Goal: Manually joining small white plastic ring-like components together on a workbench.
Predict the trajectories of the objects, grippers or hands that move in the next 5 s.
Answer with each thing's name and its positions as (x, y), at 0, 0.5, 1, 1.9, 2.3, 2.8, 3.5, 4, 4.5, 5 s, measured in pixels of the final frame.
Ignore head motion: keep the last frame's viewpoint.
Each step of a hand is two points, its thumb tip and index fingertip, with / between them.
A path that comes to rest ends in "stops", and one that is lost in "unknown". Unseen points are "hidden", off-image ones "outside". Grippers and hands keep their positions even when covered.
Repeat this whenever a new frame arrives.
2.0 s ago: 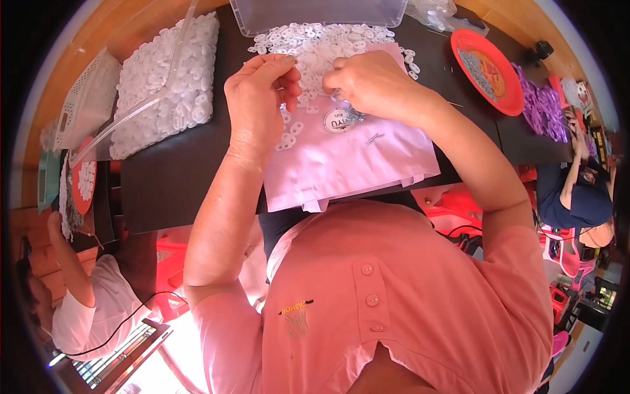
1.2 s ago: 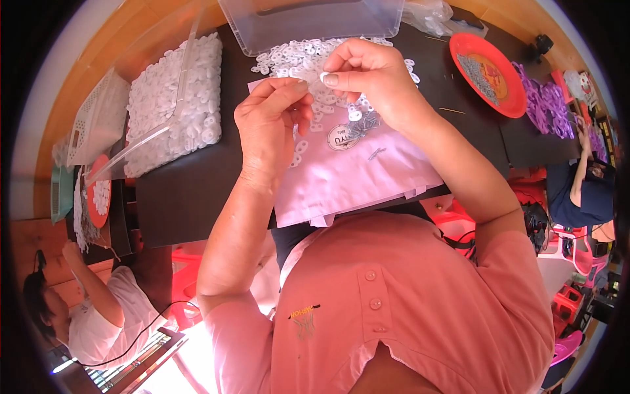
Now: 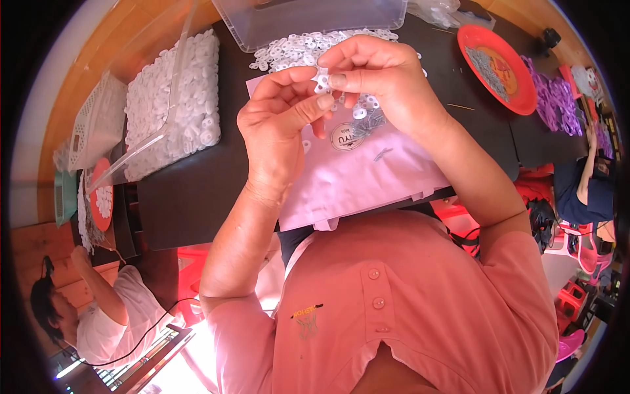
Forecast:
white plastic cord-lock shell: (323, 78) (324, 90) (328, 96) (327, 126) (260, 104) hidden hidden hidden hidden hidden
white plastic cord-lock insert: (321, 89) (322, 99) (329, 105) (328, 130) (262, 108) hidden hidden hidden hidden hidden
left hand: (322, 92)/(314, 78) (336, 104)/(323, 82) (341, 115)/(326, 88) (351, 141)/(333, 117) (269, 102)/(243, 88) (307, 125)/(304, 114) (329, 143)/(334, 137) (336, 138)/(337, 133) (334, 131)/(343, 125) (319, 135)/(326, 129)
right hand: (334, 78)/(325, 68) (333, 86)/(335, 96) (334, 90)/(339, 106) (335, 118)/(345, 136) (346, 64)/(342, 82) (362, 38)/(363, 57) (349, 50)/(356, 72) (347, 54)/(356, 75) (342, 56)/(350, 70) (343, 59)/(364, 76)

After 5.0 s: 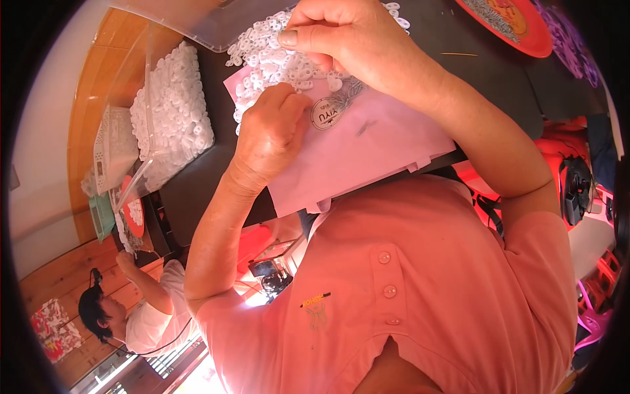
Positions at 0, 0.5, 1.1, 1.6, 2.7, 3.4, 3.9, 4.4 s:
white plastic cord-lock insert: hidden hidden hidden hidden (293, 57) (289, 68) stops
left hand: (303, 115)/(307, 108) (306, 120)/(306, 112) (267, 65)/(274, 65) (284, 81)/(282, 84) (284, 62)/(292, 62) (276, 72)/(283, 65) (281, 76)/(274, 65) (281, 76)/(272, 65)
right hand: (283, 40)/(314, 48) (283, 41)/(313, 49) (281, 56)/(273, 48) (286, 59)/(288, 59) (295, 50)/(298, 48) (299, 61)/(292, 59) (296, 57)/(291, 56) (294, 60)/(291, 59)

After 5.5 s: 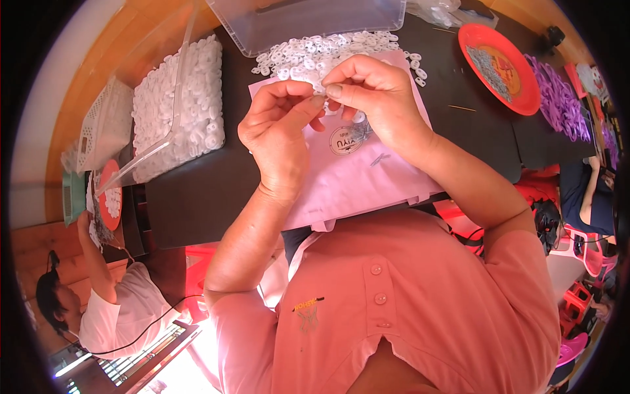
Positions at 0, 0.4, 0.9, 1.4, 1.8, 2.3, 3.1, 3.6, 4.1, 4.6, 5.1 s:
white plastic cord-lock insert: (320, 92) (321, 90) (320, 90) (316, 93) (319, 90) (320, 89) (323, 94) (316, 87) (324, 94) (317, 86) (308, 83)
left hand: (313, 98)/(306, 88) (313, 94)/(311, 84) (315, 94)/(316, 87) (315, 97)/(314, 94) (316, 95)/(315, 89) (313, 93)/(314, 88) (322, 97)/(322, 101) (314, 92)/(317, 99) (322, 94)/(324, 100) (319, 90)/(320, 96) (310, 85)/(313, 89)
right hand: (328, 90)/(328, 87) (330, 93)/(331, 90) (333, 90)/(330, 86) (328, 91)/(325, 93) (333, 90)/(328, 89) (331, 86)/(330, 90) (332, 92)/(332, 97) (336, 83)/(331, 80) (336, 89)/(334, 90) (331, 85)/(333, 84) (350, 51)/(350, 50)

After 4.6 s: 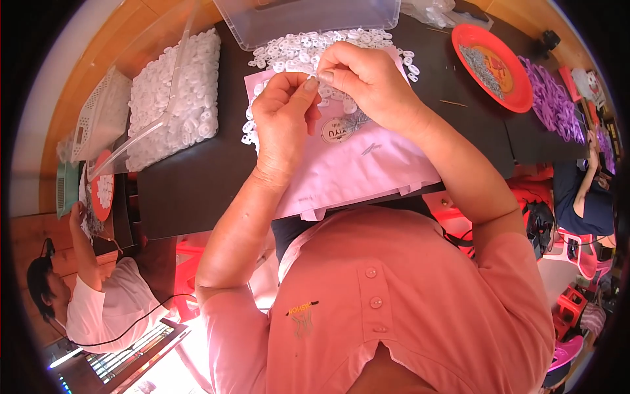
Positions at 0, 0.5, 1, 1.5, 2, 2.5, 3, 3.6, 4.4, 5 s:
white plastic cord-lock insert: (312, 77) (303, 73) (281, 69) (238, 70) (247, 78) (250, 76) (277, 81) (310, 66) (309, 74) (317, 75)
white plastic cord-lock shell: hidden hidden hidden hidden hidden hidden (308, 72) (327, 58) (323, 63) (322, 67)
left hand: (313, 81)/(315, 87) (305, 75)/(308, 80) (281, 69)/(286, 76) (233, 72)/(243, 75) (244, 80)/(250, 83) (247, 79)/(252, 81) (273, 85)/(277, 89) (307, 67)/(311, 76) (308, 75)/(310, 81) (317, 78)/(313, 72)
right hand: (325, 75)/(327, 75) (345, 44)/(345, 44) (391, 59)/(383, 54) (344, 68)/(335, 66) (312, 99)/(300, 98) (310, 96)/(300, 93) (315, 73)/(315, 77) (339, 58)/(335, 62) (333, 62)/(330, 63) (330, 66)/(326, 66)

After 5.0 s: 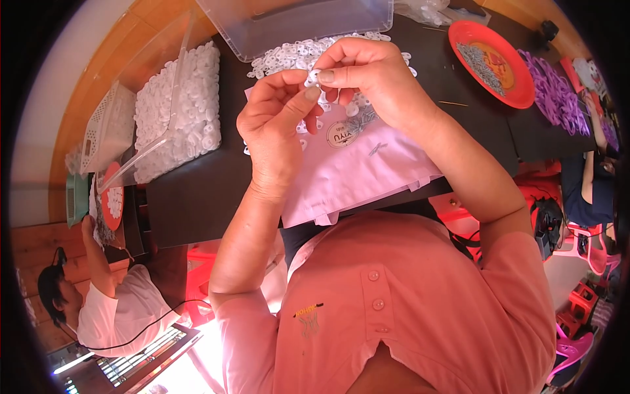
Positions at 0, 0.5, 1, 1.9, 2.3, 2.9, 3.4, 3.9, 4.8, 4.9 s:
white plastic cord-lock insert: (311, 84) (312, 95) (313, 100) (316, 102) (319, 109) (317, 119) (179, 87) hidden hidden hidden
white plastic cord-lock shell: (315, 76) (314, 87) (313, 92) (315, 96) (317, 100) (315, 114) (180, 83) hidden hidden hidden
left hand: (311, 87)/(307, 81) (324, 101)/(311, 76) (324, 106)/(312, 83) (321, 109)/(312, 83) (334, 118)/(318, 91) (334, 122)/(320, 107) (192, 84)/(174, 75) (307, 126)/(315, 117) (334, 129)/(338, 123) (332, 128)/(336, 122)
right hand: (323, 75)/(319, 75) (322, 79)/(319, 83) (318, 86)/(322, 98) (324, 90)/(325, 100) (326, 90)/(327, 104) (325, 104)/(326, 121) (347, 60)/(341, 73) (342, 49)/(344, 68) (335, 55)/(339, 73) (336, 55)/(341, 74)

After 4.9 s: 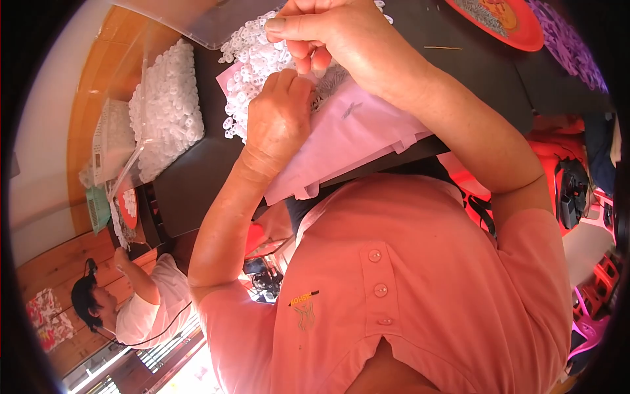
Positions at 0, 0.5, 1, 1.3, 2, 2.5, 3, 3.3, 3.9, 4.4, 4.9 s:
white plastic cord-lock insert: hidden hidden hidden hidden hidden (287, 63) (271, 63) (269, 63) (269, 69) (268, 65) (269, 62)
left hand: (309, 95)/(310, 89) (305, 92)/(304, 89) (266, 78)/(275, 82) (262, 75)/(269, 73) (285, 93)/(279, 90) (278, 63)/(273, 57) (262, 67)/(253, 59) (263, 69)/(255, 62) (264, 72)/(250, 70) (269, 72)/(255, 62) (267, 68)/(250, 55)
right hand: (268, 24)/(280, 41) (268, 18)/(277, 34) (283, 74)/(276, 71) (283, 52)/(281, 50) (286, 50)/(283, 50) (288, 53)/(289, 51) (291, 57)/(283, 54) stops

